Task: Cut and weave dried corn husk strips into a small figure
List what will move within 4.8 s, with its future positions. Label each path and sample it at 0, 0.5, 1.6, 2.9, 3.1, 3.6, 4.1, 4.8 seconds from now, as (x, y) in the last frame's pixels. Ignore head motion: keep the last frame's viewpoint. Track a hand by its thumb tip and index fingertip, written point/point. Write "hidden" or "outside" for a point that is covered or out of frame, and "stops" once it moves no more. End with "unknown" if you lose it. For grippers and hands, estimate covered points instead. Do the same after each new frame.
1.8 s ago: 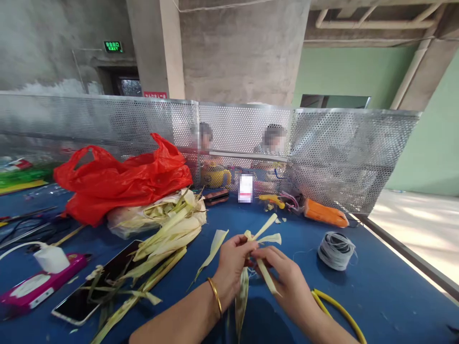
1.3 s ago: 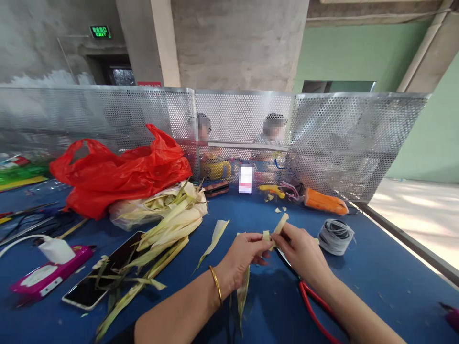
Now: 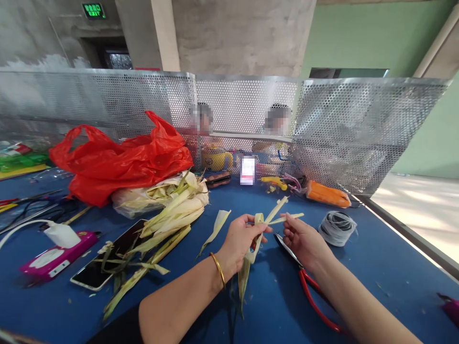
woven corn husk strips: (263, 226) (264, 226) (271, 239) (277, 244) (270, 233) (265, 232) (262, 226) (259, 218)
left hand: (268, 223)/(261, 224) (272, 225)/(261, 225) (271, 248)/(271, 245) (292, 253)/(277, 262) (284, 239)/(274, 249) (276, 233)/(269, 239) (275, 229)/(270, 235) (263, 212)/(264, 222)
right hand: (286, 212)/(283, 216) (274, 224)/(275, 234) (277, 233)/(273, 239) (283, 215)/(282, 224) (276, 224)/(276, 222) (282, 220)/(278, 223) (261, 248)/(259, 249) (274, 235)/(264, 222)

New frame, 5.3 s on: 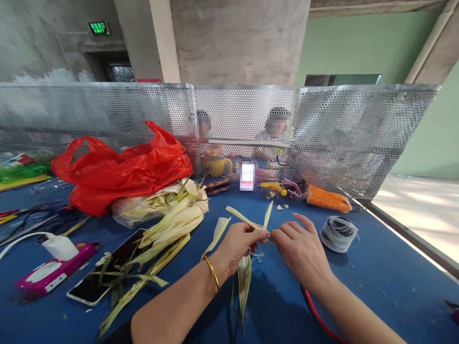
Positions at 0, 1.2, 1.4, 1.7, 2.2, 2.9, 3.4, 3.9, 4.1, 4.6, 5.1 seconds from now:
woven corn husk strips: (263, 230) (274, 252) (278, 255) (276, 252) (263, 235) (263, 226) (265, 214) (264, 224) (262, 222) (264, 232) (266, 241)
left hand: (271, 231)/(266, 235) (287, 257)/(287, 268) (289, 260)/(291, 270) (284, 246)/(283, 260) (271, 233)/(266, 239) (272, 231)/(273, 231) (269, 234)/(270, 213) (265, 228)/(269, 218) (266, 223)/(266, 215) (271, 231)/(266, 225) (275, 238)/(271, 239)
right hand: (276, 234)/(274, 243) (271, 236)/(274, 240) (270, 236)/(276, 245) (279, 225)/(279, 234) (277, 235)/(286, 252) (261, 242)/(263, 258) (271, 231)/(274, 249) (275, 234)/(277, 255) (273, 233)/(278, 252) (280, 228)/(274, 225) (275, 237)/(273, 242)

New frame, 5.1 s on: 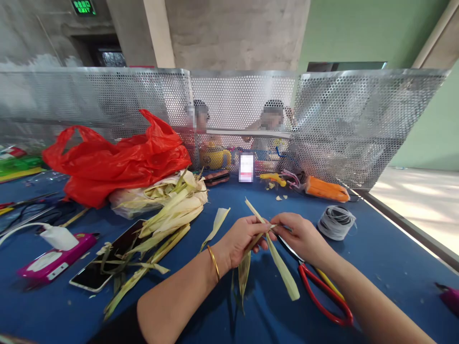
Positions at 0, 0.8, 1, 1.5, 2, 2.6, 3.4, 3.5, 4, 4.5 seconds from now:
woven corn husk strips: (265, 229) (262, 221) (262, 222) (279, 255) (265, 222) (261, 217) (258, 218) (257, 219) (270, 222) (262, 220)
left hand: (274, 226)/(271, 228) (267, 218)/(269, 219) (265, 220)/(266, 220) (290, 246)/(287, 266) (269, 222)/(271, 226) (272, 222)/(273, 220) (267, 221)/(260, 218) (265, 221)/(258, 217) (276, 227)/(277, 228) (274, 223)/(269, 223)
right hand: (275, 225)/(273, 231) (270, 228)/(279, 246) (270, 232)/(275, 247) (271, 225)/(275, 235) (274, 226)/(273, 231) (260, 244)/(253, 245) (269, 225)/(266, 227) (268, 229)/(259, 229) (275, 220)/(277, 228) (271, 223)/(275, 231)

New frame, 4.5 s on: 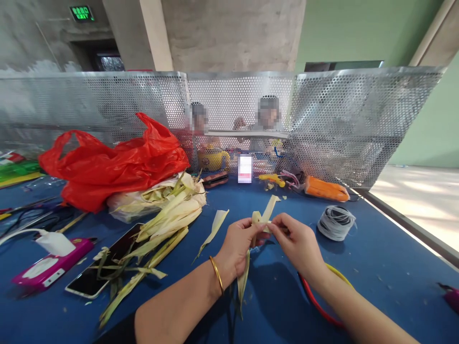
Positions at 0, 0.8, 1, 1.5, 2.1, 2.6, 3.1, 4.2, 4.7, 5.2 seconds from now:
woven corn husk strips: (260, 222) (259, 220) (259, 222) (263, 226) (263, 228) (264, 231) (265, 234) (277, 244) (281, 249) (274, 237)
left hand: (271, 225)/(267, 225) (264, 220)/(257, 216) (269, 221)/(256, 219) (275, 230)/(262, 226) (270, 238)/(263, 230) (270, 239)/(265, 231) (272, 244)/(267, 234) (284, 249)/(273, 243) (281, 256)/(290, 260) (288, 246)/(285, 253)
right hand: (269, 225)/(273, 233) (273, 226)/(269, 225) (272, 235)/(263, 224) (269, 227)/(268, 232) (269, 226)/(271, 237) (270, 228)/(270, 236) (270, 232)/(266, 233) (277, 218)/(272, 230) (276, 220)/(280, 219) (278, 212)/(276, 212)

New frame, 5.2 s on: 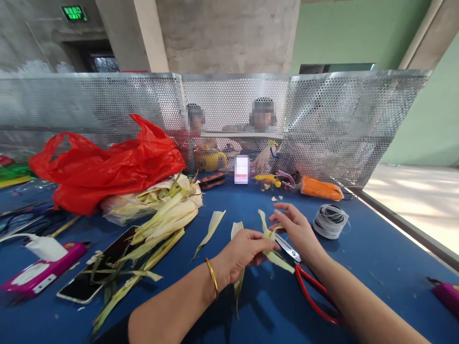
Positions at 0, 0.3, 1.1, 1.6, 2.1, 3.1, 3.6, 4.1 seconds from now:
woven corn husk strips: (270, 237) (264, 231) (258, 223) (255, 218) (253, 221) (269, 249) (271, 246) (264, 231)
left hand: (283, 245)/(280, 252) (273, 237)/(271, 244) (268, 227)/(264, 230) (259, 215)/(259, 219) (263, 219)/(257, 227) (278, 247)/(273, 265) (278, 238)/(280, 254) (268, 224)/(270, 234)
right hand: (273, 212)/(272, 212) (270, 220)/(279, 232) (260, 242)/(256, 243) (267, 225)/(263, 217) (269, 224)/(272, 236) (260, 233)/(261, 237) (276, 213)/(274, 214) (281, 209)/(283, 214)

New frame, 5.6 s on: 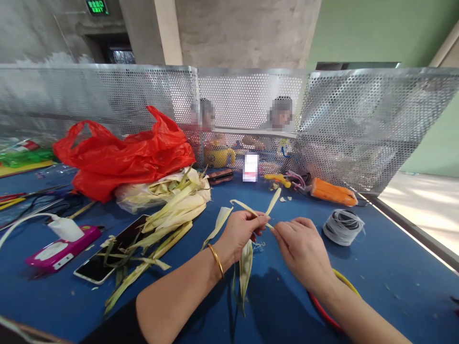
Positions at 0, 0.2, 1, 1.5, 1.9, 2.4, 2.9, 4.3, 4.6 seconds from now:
woven corn husk strips: (263, 220) (263, 218) (271, 222) (266, 216) (271, 225) (270, 224) (270, 232) (272, 229) (271, 227)
left hand: (272, 216)/(268, 221) (270, 211)/(268, 218) (251, 200)/(262, 216) (267, 212)/(272, 214) (275, 223)/(277, 223) (274, 222)/(276, 221) (275, 224)/(279, 234) unknown
right hand: (275, 229)/(279, 244) (277, 226)/(280, 240) (285, 219)/(279, 224) (283, 218)/(278, 216) (273, 227)/(264, 229) (278, 225)/(276, 231) (295, 211)/(293, 213) (277, 230)/(271, 232) (274, 224)/(277, 231)

